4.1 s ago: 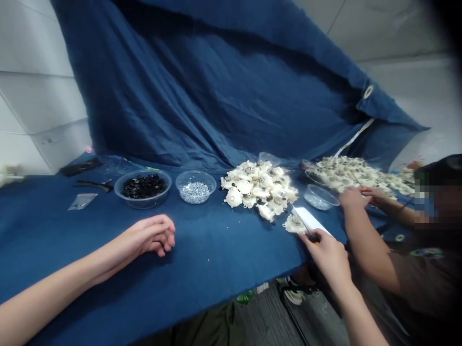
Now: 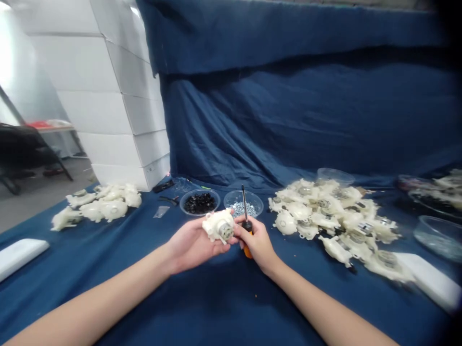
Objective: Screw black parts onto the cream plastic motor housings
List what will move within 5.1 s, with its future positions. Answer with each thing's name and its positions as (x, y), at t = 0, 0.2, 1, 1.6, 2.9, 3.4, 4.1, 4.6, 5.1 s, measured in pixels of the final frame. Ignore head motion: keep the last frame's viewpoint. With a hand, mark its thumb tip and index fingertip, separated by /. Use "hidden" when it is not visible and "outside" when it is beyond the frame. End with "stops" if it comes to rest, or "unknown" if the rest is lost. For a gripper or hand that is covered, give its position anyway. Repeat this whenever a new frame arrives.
orange and black screwdriver: (247, 225) (247, 221) (260, 213) (229, 197) (215, 194) (236, 213) (248, 223) (247, 224) (243, 229)
cream plastic motor housing: (219, 226) (216, 232) (214, 240) (215, 248) (209, 245) (206, 233) (212, 230) (214, 234) (212, 245)
small black plastic part: hidden hidden hidden hidden hidden (223, 216) (234, 224) (232, 226) (227, 235)
left hand: (215, 216)/(232, 213) (211, 216)/(233, 231) (217, 226)/(229, 230) (221, 262)/(224, 227) (223, 255)/(224, 232) (219, 243)/(218, 219) (210, 225)/(217, 214) (222, 243)/(221, 223) (220, 230)/(222, 228)
right hand: (232, 225)/(232, 226) (235, 223)/(232, 221) (253, 208)/(253, 210) (223, 201)/(225, 202) (206, 200)/(203, 194) (225, 216)/(225, 208) (232, 229)/(233, 223) (233, 229)/(231, 222) (226, 240)/(225, 233)

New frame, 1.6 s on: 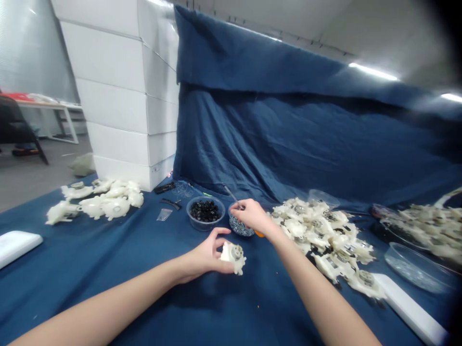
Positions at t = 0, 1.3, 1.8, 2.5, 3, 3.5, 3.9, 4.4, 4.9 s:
orange and black screwdriver: (242, 209) (233, 204) (259, 226) (264, 237) (264, 238) (261, 243) (257, 247) (249, 251) (251, 250)
cream plastic motor housing: (233, 257) (223, 253) (224, 241) (231, 239) (231, 243) (227, 254) (225, 261) (220, 258) (220, 254)
small black plastic part: hidden hidden (236, 226) (244, 235) (243, 237) (239, 245) (236, 250) (230, 247) (233, 245)
left hand: (235, 270)/(233, 236) (234, 264)/(232, 241) (235, 252)/(230, 228) (227, 234)/(229, 224) (238, 252)/(234, 232) (233, 239)/(233, 238) (233, 244)/(233, 242) (227, 239)/(227, 239) (229, 231)/(227, 235)
right hand: (231, 211)/(232, 212) (217, 208)/(215, 202) (239, 226)/(237, 219) (243, 239)/(242, 233) (243, 239)/(241, 232) (238, 249)/(237, 242) (236, 254)/(234, 246) (235, 253)/(231, 248) (236, 250)/(232, 245)

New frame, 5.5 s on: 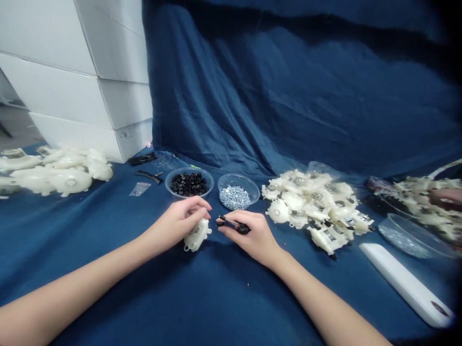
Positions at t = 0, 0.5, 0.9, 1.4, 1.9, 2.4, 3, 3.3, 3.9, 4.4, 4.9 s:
orange and black screwdriver: (242, 228) (246, 227) (245, 226) (248, 227) (240, 250) stops
small black plastic part: (219, 222) (219, 224) (218, 221) (209, 206) (211, 214) (214, 218) (212, 216) (215, 218) (219, 223) stops
left hand: (211, 209)/(211, 212) (214, 230)/(221, 221) (214, 226)/(217, 223) (208, 210)/(209, 208) (209, 216)/(211, 214) (211, 221)/(214, 219) (211, 222)/(214, 215) (213, 222)/(218, 216) (214, 226)/(219, 219) stops
right hand: (221, 230)/(217, 223) (221, 229)/(220, 220) (223, 232)/(222, 218) (234, 234)/(238, 224) (240, 192)/(242, 189) (236, 195)/(239, 196) (220, 225)/(222, 219) (226, 221)/(225, 216) (224, 225)/(224, 223) (222, 225)/(222, 223) (220, 221)/(218, 227)

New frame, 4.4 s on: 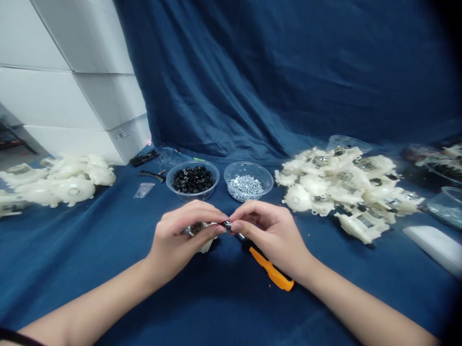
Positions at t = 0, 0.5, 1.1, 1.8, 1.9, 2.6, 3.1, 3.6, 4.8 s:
right hand: (230, 226)/(230, 224) (227, 222)/(226, 228) (233, 219)/(231, 231) (232, 227)/(227, 223) (231, 227)/(227, 224) (233, 222)/(231, 235) (235, 228)/(230, 220) (237, 228)/(230, 225) (232, 231)/(229, 226)

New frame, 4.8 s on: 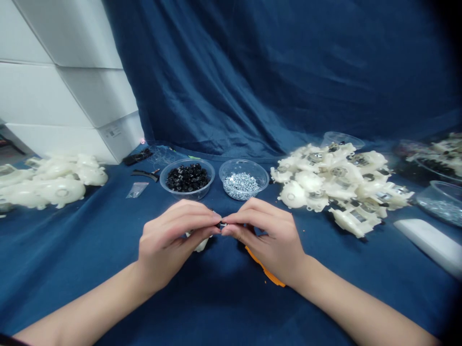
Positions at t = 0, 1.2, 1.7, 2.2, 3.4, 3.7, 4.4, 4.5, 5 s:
orange and black screwdriver: (250, 251) (250, 251) (250, 251) (250, 251) (246, 210) (249, 209) (247, 209) (248, 210) (251, 211)
small black plastic part: (220, 225) (216, 218) (220, 224) (223, 229) (185, 183) (187, 183) (184, 180) (184, 182) (185, 188)
small silver screw: (223, 225) (219, 218) (222, 224) hidden (186, 181) (187, 182) (185, 180) (185, 182) (185, 188)
left hand: (218, 230)/(225, 225) (213, 226)/(219, 218) (218, 231)/(223, 225) (224, 238)/(230, 230) (182, 181)/(185, 176) (183, 183)/(184, 177) (182, 185)/(181, 176) (182, 187)/(181, 177) (184, 195)/(184, 186)
right hand: (226, 230)/(223, 225) (229, 228)/(227, 216) (227, 228)/(224, 221) (227, 227)/(225, 229) (258, 222)/(249, 203) (259, 221)/(250, 202) (260, 219)/(248, 203) (260, 217)/(248, 206) (259, 220)/(255, 212)

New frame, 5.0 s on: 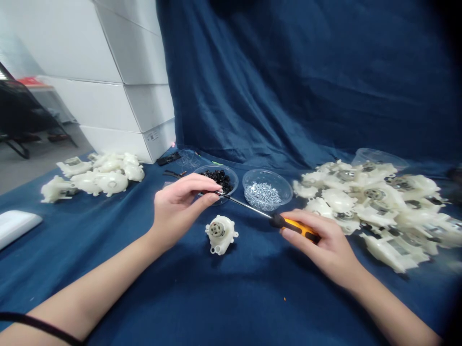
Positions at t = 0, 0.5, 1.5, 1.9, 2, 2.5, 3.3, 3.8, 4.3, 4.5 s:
orange and black screwdriver: (277, 221) (281, 220) (280, 215) (281, 216) (281, 217) (284, 214) (283, 215) (283, 217) (281, 216) (277, 217)
left hand: (218, 198)/(222, 191) (223, 206)/(227, 200) (218, 192)/(218, 184) (218, 191)/(217, 183) (218, 192)/(218, 183) (218, 191)/(217, 184) (218, 192)/(216, 184) (219, 193)/(220, 184) (219, 196)/(221, 188) (221, 196)/(223, 189)
right hand: (284, 231)/(279, 223) (284, 225)/(280, 227) (291, 225)/(285, 211) (293, 226)/(285, 213) (293, 227)/(285, 213) (292, 225)/(288, 211) (292, 227)/(288, 212) (289, 228)/(294, 212) (290, 223)/(287, 215) (288, 221)/(283, 215)

